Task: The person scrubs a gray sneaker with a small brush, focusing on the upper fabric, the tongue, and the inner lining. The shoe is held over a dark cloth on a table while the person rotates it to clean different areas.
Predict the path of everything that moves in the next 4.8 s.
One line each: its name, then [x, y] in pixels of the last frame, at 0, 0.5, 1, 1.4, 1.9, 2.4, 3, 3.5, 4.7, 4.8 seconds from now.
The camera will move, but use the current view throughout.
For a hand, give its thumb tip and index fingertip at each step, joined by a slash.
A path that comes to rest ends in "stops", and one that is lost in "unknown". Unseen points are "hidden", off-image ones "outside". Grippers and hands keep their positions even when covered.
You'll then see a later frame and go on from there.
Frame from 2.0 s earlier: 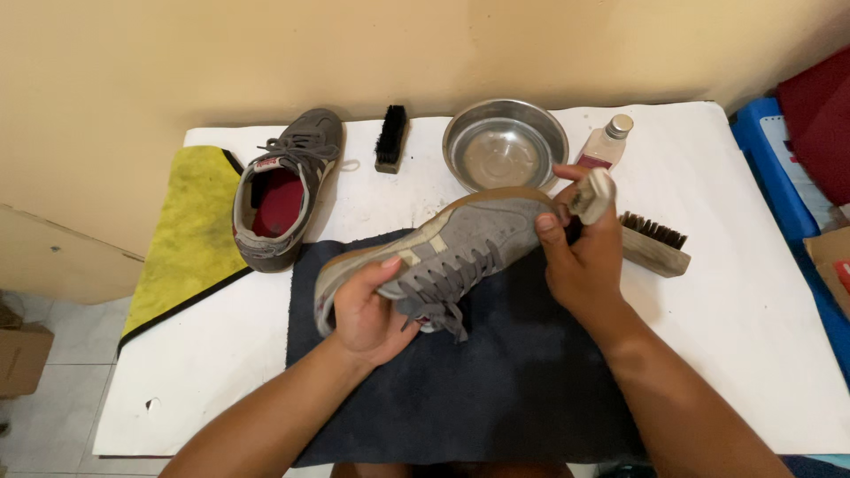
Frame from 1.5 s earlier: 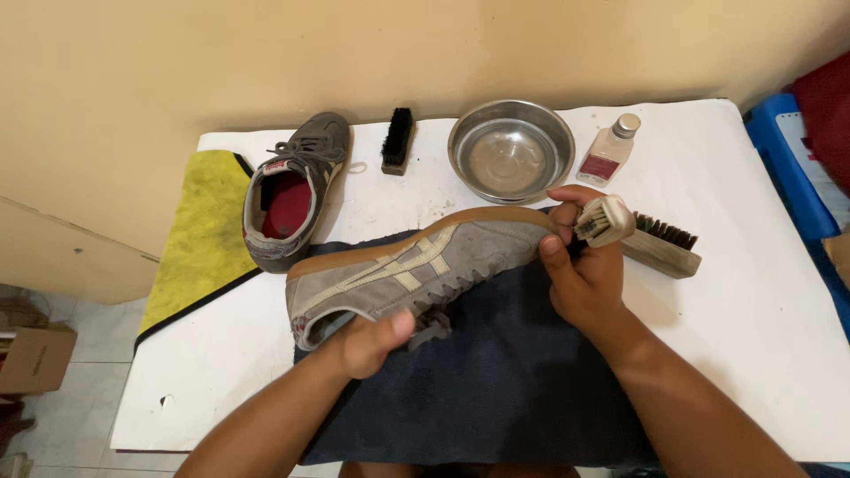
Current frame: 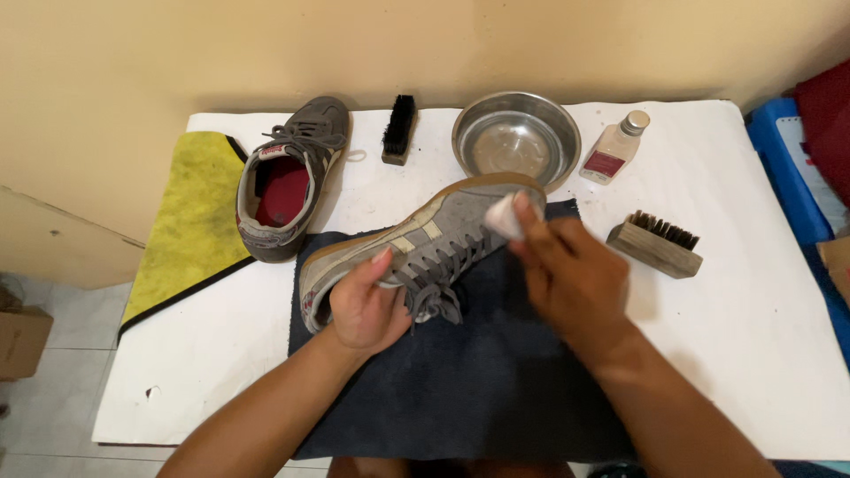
gray sneaker with cream stripes: [422, 250] [424, 253] [427, 254] [427, 257] [425, 259] [424, 256] [420, 251] [422, 261] [417, 269] [416, 269]
small white-headed brush: [511, 218] [532, 203] [520, 220] [519, 221] [515, 219] [528, 215] [591, 203] [581, 209] [501, 231] [493, 245]
left hand: [389, 255]/[432, 225] [396, 258]/[437, 228] [399, 260]/[439, 228] [399, 260]/[440, 229] [400, 261]/[445, 234] [395, 255]/[440, 224] [388, 249]/[434, 223] [415, 286]/[446, 265] [438, 313]/[456, 313] [436, 312]/[453, 311]
right hand: [517, 241]/[515, 205] [535, 224]/[535, 190] [525, 242]/[524, 218] [529, 242]/[526, 212] [525, 240]/[521, 213] [535, 237]/[537, 201] [583, 221]/[599, 182] [538, 229]/[570, 169] [513, 251]/[505, 226] [508, 265]/[508, 245]

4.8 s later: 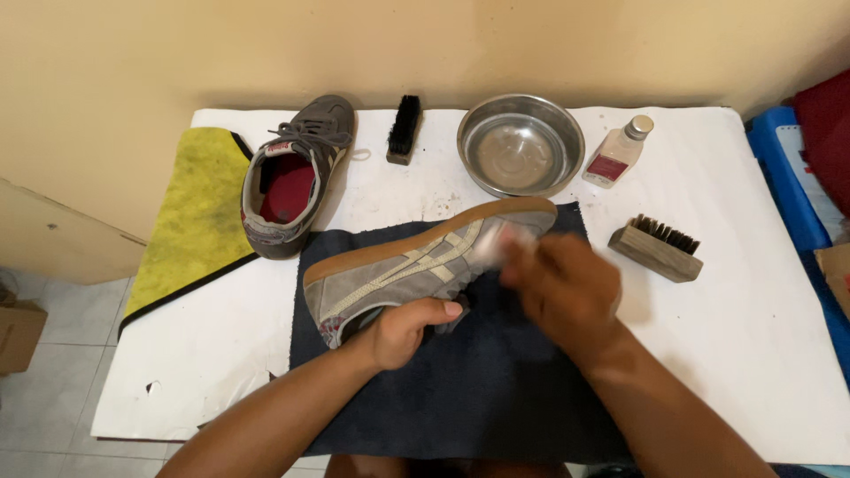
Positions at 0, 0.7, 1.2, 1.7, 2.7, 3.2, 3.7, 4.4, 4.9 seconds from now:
small white-headed brush: [499, 244] [504, 236] [504, 239] [566, 220] [577, 232] [503, 245] [495, 251] [499, 251] [520, 239]
left hand: [439, 309]/[456, 309] [436, 310]/[449, 310] [434, 309]/[449, 310] [438, 303]/[453, 307] [422, 312]/[445, 311] [417, 313]/[436, 308] [428, 308]/[444, 302] [434, 297]/[444, 295] [430, 292]/[440, 289]
right hand: [514, 264]/[514, 245] [514, 255]/[510, 226] [521, 258]/[510, 229] [575, 242]/[578, 192] [544, 225]/[603, 174] [504, 264]/[500, 233] [504, 261]/[492, 243] [514, 276]/[493, 252] [531, 260]/[521, 244]

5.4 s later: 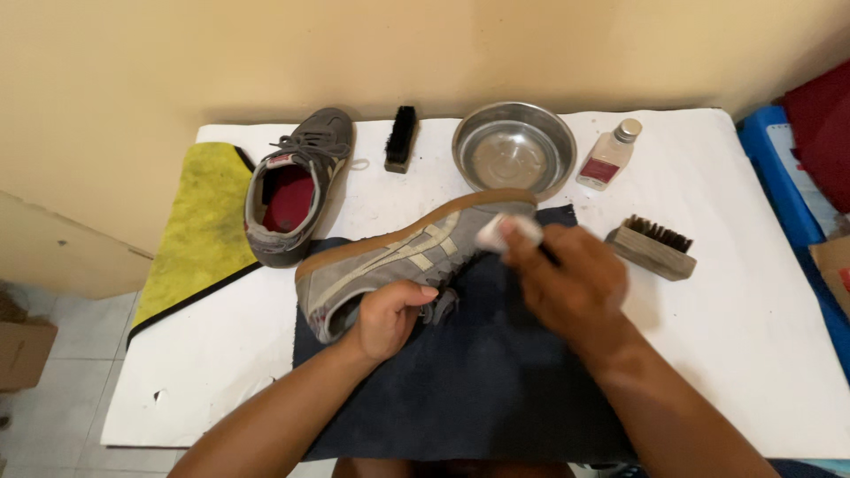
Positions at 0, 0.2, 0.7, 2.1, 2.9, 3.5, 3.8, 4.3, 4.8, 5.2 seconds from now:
small white-headed brush: [509, 235] [511, 236] [496, 243] [550, 210] [553, 209] [553, 220] [531, 304] [545, 241] [489, 219] [485, 236]
left hand: [423, 297]/[432, 295] [420, 299]/[431, 294] [410, 300]/[422, 290] [431, 336]/[439, 321] [377, 259]/[412, 231] [407, 295]/[430, 259] [420, 287]/[440, 252] [436, 274]/[443, 246] [452, 290]/[460, 263] [445, 288]/[454, 258]
right hand: [515, 253]/[505, 229] [515, 245]/[502, 218] [516, 264]/[507, 243] [481, 255]/[572, 162] [537, 224]/[542, 186] [533, 230]/[550, 201] [505, 271]/[513, 248] [510, 281]/[567, 175] [501, 236]/[493, 198] [494, 252]/[490, 213]

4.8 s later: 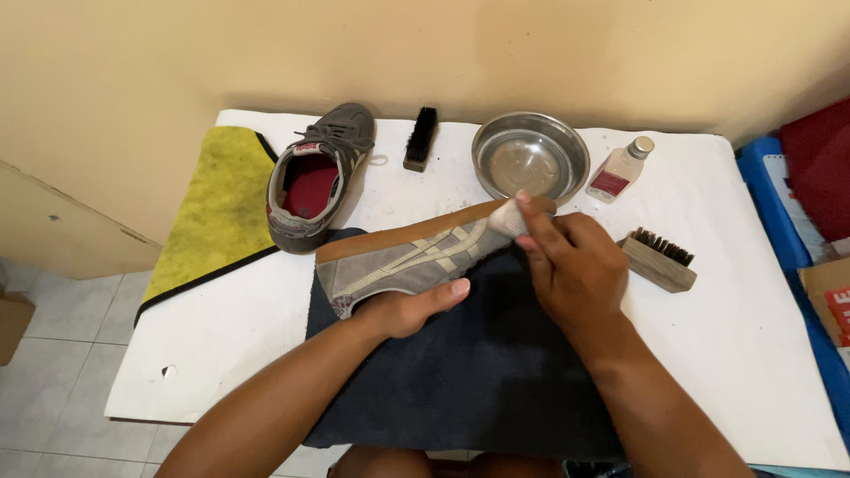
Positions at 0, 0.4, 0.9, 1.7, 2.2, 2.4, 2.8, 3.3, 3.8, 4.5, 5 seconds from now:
small white-headed brush: [514, 219] [510, 235] [532, 212] [504, 234] [551, 214] [505, 223] [529, 210] [526, 235] [523, 218] [566, 223] [561, 221]
left hand: [473, 284]/[477, 261] [467, 281]/[472, 255] [458, 274]/[468, 253] [462, 271]/[474, 253] [460, 278]/[467, 256] [459, 271]/[473, 261] [455, 269]/[469, 260] [465, 278]/[475, 263] [463, 278]/[475, 260] [462, 273]/[473, 258] [489, 294]/[479, 272]
right hand: [524, 236]/[521, 199] [516, 251]/[516, 213] [543, 230]/[545, 191] [516, 252]/[513, 210] [563, 236]/[571, 189] [521, 239]/[517, 205] [540, 227]/[544, 193] [533, 249]/[538, 222] [534, 233]/[535, 197] [593, 244]/[584, 174] [527, 229]/[576, 181]

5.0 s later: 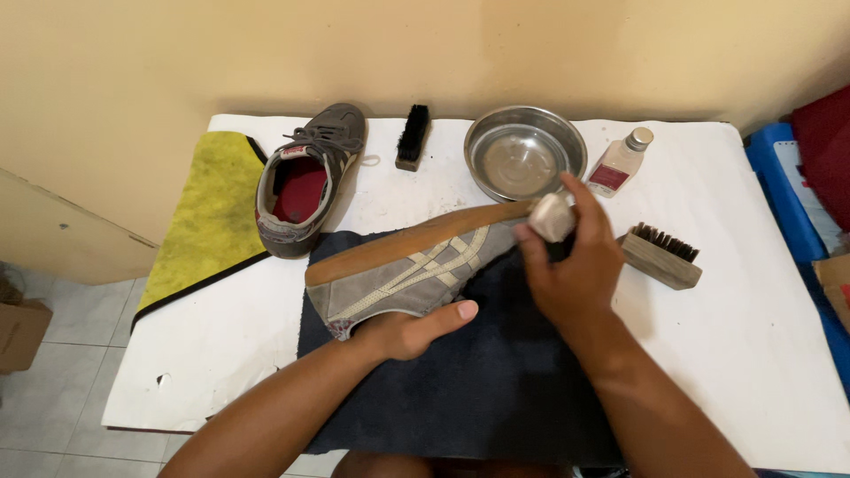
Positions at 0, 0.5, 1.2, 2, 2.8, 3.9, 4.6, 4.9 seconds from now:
gray sneaker with cream stripes: [416, 267] [409, 263] [410, 257] [434, 330] [410, 348] [409, 330] stops
small white-headed brush: [552, 219] [604, 213] [622, 243] [538, 274] [556, 229] [546, 214] [486, 280] [470, 296]
left hand: [476, 298]/[470, 274] [467, 302]/[467, 259] [459, 287]/[461, 247] [434, 348]/[449, 342] [456, 301]/[454, 293] [455, 292]/[470, 283] [443, 301]/[470, 289] [443, 301]/[481, 276]
right hand: [517, 228]/[567, 178] [560, 198]/[590, 175] [596, 203]/[557, 192] [502, 267]/[494, 191] [512, 256]/[519, 205] [570, 211]/[520, 197] [500, 286]/[484, 244] [474, 310]/[474, 273]

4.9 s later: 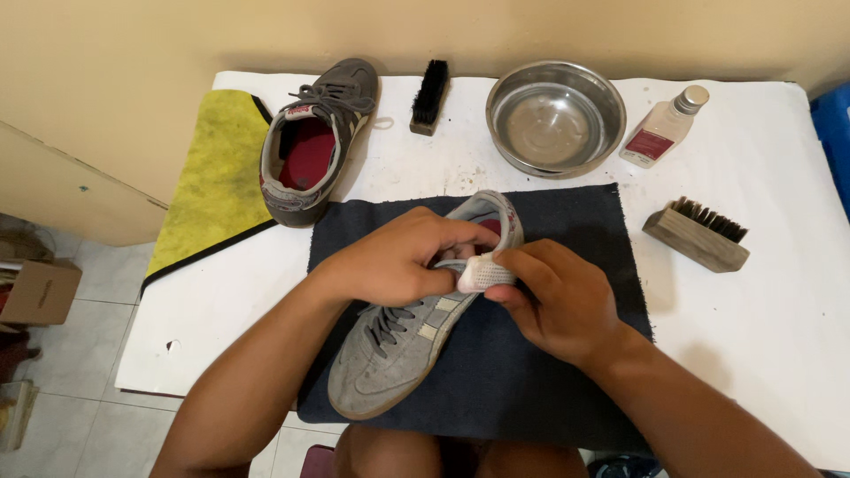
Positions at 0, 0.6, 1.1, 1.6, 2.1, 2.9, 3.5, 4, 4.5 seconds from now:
gray sneaker with cream stripes: [420, 311] [437, 310] [439, 309] [440, 308] [436, 307] [439, 307] [446, 306] [446, 308] [452, 308]
small white-headed brush: [489, 274] [532, 240] [527, 242] [517, 239] [488, 259] [500, 251] [508, 231] [508, 218] [500, 235]
left hand: [459, 279]/[502, 253] [463, 271]/[494, 227] [471, 269]/[492, 222] [470, 269]/[483, 232] [458, 271]/[464, 243] [461, 261]/[455, 243] [455, 258]/[449, 242] stops
right hand: [492, 288]/[495, 248] [563, 238]/[541, 214] [555, 235]/[539, 209] [536, 237]/[527, 213] [497, 270]/[501, 248] [511, 255]/[520, 235] [518, 243]/[532, 215] [515, 226]/[529, 200] [510, 239]/[520, 212]

